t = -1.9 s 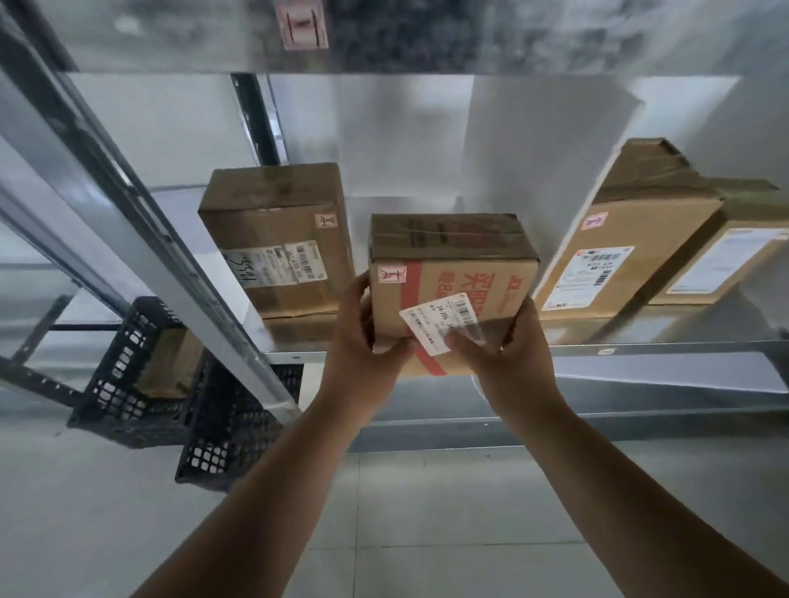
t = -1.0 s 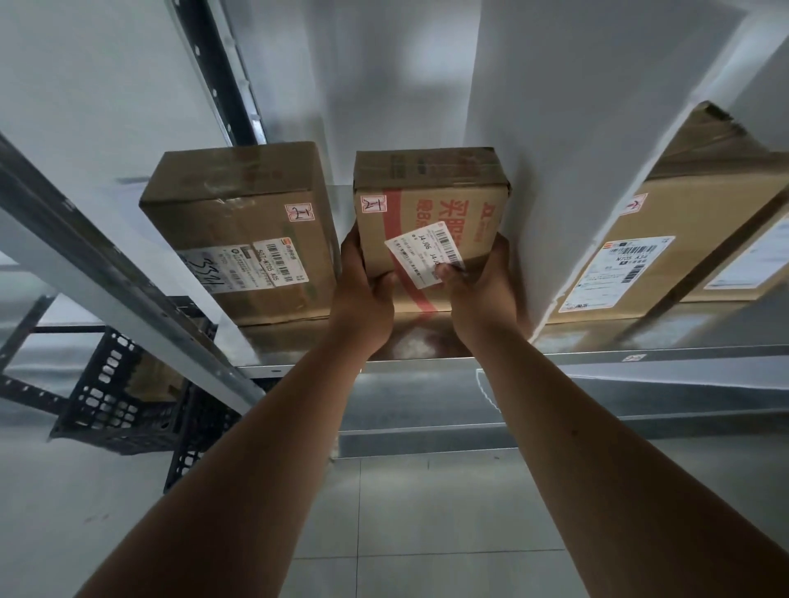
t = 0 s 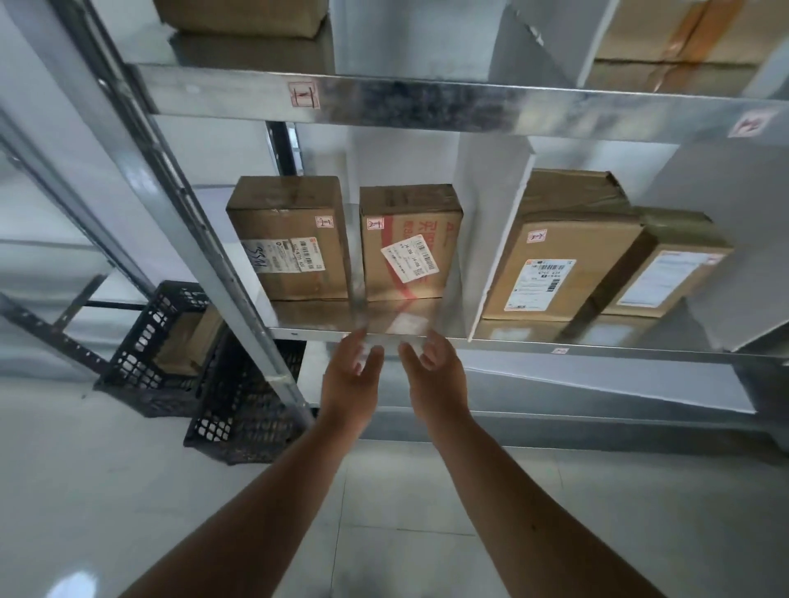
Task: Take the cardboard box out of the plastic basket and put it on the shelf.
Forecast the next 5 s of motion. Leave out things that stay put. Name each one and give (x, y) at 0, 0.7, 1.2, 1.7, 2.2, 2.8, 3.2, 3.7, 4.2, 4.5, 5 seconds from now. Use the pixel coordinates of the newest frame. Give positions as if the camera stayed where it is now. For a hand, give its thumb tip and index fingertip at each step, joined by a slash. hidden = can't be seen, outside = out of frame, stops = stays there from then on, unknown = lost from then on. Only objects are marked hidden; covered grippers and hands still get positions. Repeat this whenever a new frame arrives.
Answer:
left hand: (381, 347)/(373, 329) (110, 517)/(107, 484) outside outside outside outside (12, 255)/(20, 255) (93, 299)/(93, 298) (156, 326)/(160, 331) (175, 340)/(179, 344) (186, 340)/(188, 343)
right hand: (400, 339)/(421, 328) (218, 445)/(235, 421) outside outside outside outside (72, 262)/(87, 270) (145, 313)/(157, 321) (175, 328)/(194, 333) (192, 337)/(212, 340) (187, 344)/(218, 348)

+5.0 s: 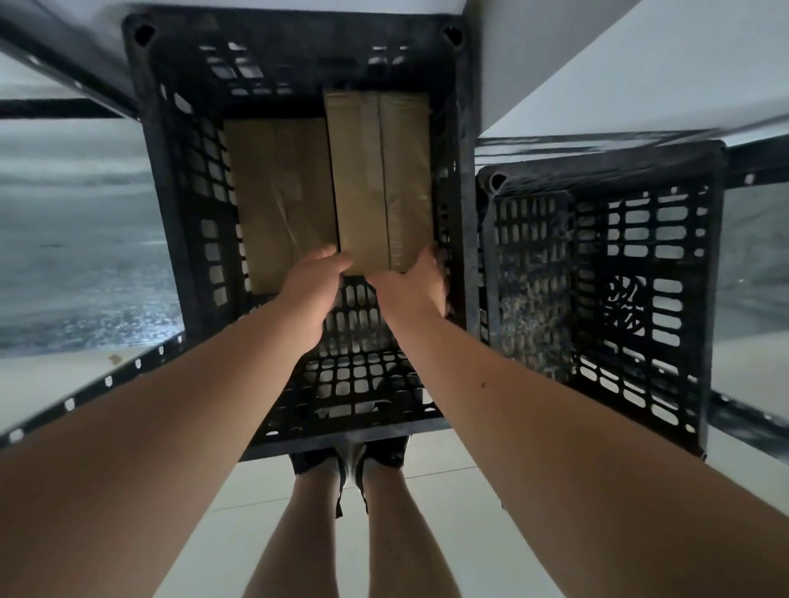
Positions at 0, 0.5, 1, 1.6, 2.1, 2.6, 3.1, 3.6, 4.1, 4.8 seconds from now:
tall cardboard box with red-marked label: (380, 183) (376, 186) (378, 188) (361, 183) hidden hidden hidden hidden hidden hidden
left hand: (351, 254)/(335, 246) (356, 236)/(327, 238) (363, 234)/(325, 233) (328, 249)/(304, 245) unknown
right hand: (365, 271)/(419, 245) (374, 263)/(426, 246) (376, 253)/(434, 241) (415, 249)/(440, 251) unknown

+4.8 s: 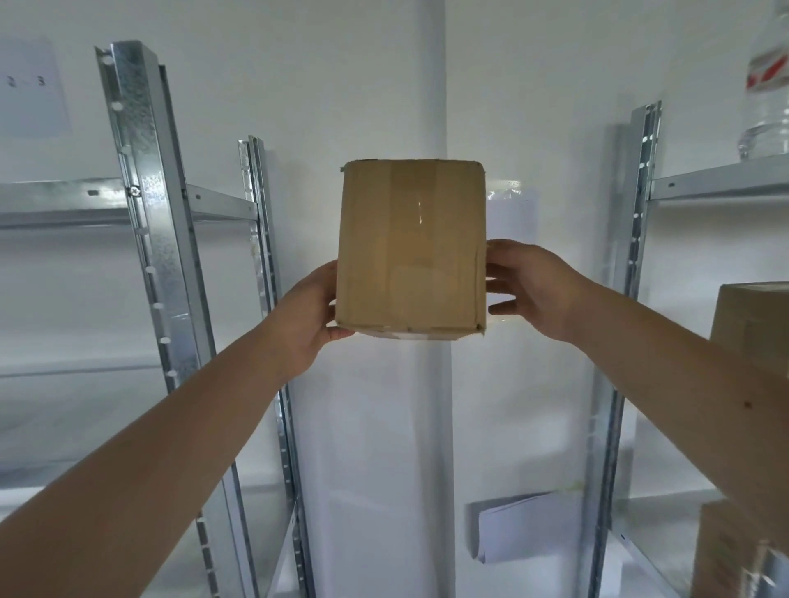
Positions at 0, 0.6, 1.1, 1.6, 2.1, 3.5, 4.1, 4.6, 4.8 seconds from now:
tall cardboard box with red-marked label: (412, 249) (421, 290) (418, 279) (464, 286) (589, 313) hidden outside outside outside
left hand: (362, 265)/(379, 269) (376, 269)/(392, 270) (403, 273)/(391, 242) (444, 285)/(435, 242) (568, 312)/(553, 260) unknown
right hand: (477, 248)/(461, 253) (494, 237)/(469, 250) (484, 265)/(480, 255) (495, 294)/(500, 243) (602, 338)/(641, 270) unknown

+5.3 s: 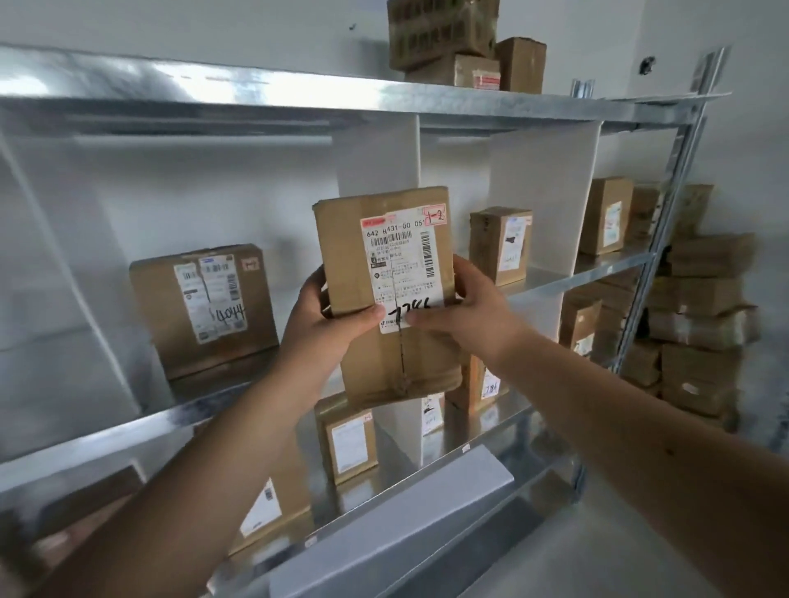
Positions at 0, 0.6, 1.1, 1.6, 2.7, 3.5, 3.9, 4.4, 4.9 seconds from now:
tall cardboard box with red-marked label: (391, 296) (351, 297) (343, 293) (320, 277) (300, 286) (300, 286) hidden hidden hidden
left hand: (384, 313)/(349, 268) (348, 309)/(322, 275) (355, 299)/(315, 266) (327, 278)/(294, 255) (336, 317)/(301, 303) outside outside unknown
right hand: (408, 323)/(424, 263) (372, 317)/(378, 267) (371, 304)/(383, 266) (342, 287)/(354, 258) (370, 316)/(375, 299) (252, 597)/(231, 576) outside unknown

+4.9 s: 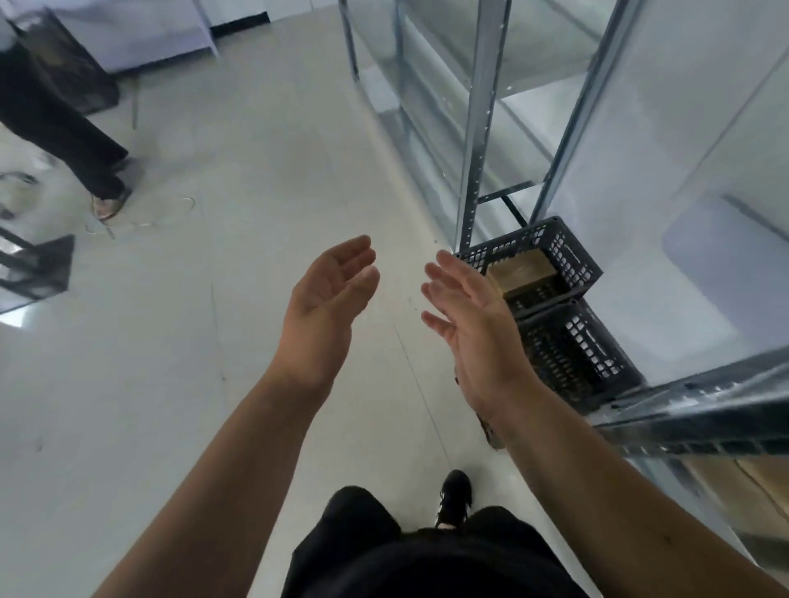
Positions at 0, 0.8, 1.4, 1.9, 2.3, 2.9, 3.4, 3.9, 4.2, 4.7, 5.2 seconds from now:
flat cardboard box with sideways label: (520, 273) (520, 273) (520, 273) (520, 273) (520, 273) (520, 273) (522, 272) (523, 278) (523, 279) (526, 265) (567, 213)
left hand: (370, 269)/(367, 239) (400, 111)/(409, 101) (509, 116)/(517, 118) (551, 150)/(554, 157) (528, 204)/(525, 208) (509, 264)/(506, 260) (513, 269)/(508, 266) (515, 274)/(510, 266) (525, 269)/(519, 262) (527, 253)/(526, 243) (569, 192)/(566, 188)
right hand: (434, 284)/(438, 254) (421, 141)/(433, 133) (537, 141)/(549, 144) (562, 154)/(572, 169) (546, 205)/(553, 215) (519, 270)/(526, 279) (512, 280)/(520, 291) (523, 286)/(530, 293) (528, 276)/(534, 285) (535, 261)/(541, 277) (570, 212)/(586, 221)

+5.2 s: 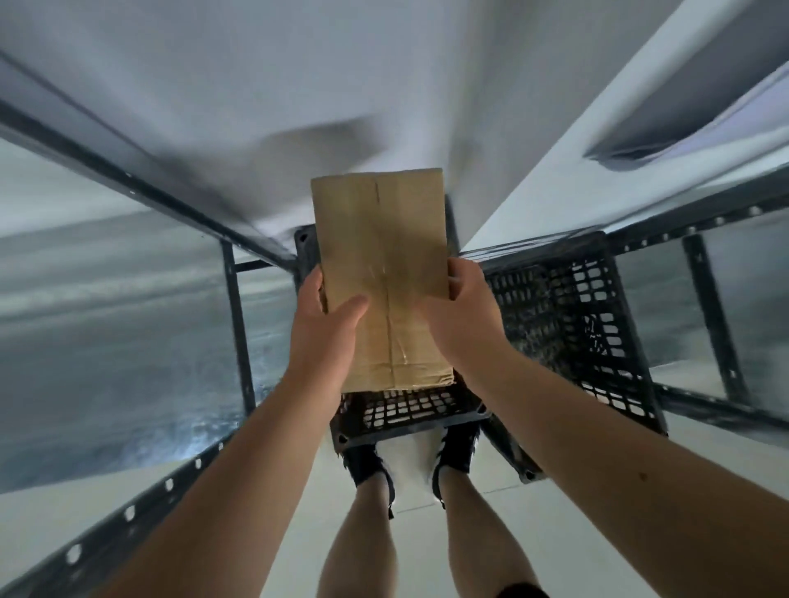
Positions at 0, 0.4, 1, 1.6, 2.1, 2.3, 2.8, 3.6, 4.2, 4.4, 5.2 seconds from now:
flat cardboard box with sideways label: (386, 281) (362, 199) hidden hidden hidden hidden hidden hidden hidden hidden hidden
left hand: (374, 291)/(326, 265) (297, 305)/(226, 151) unknown
right hand: (417, 297)/(435, 263) (468, 241)/(508, 138) unknown

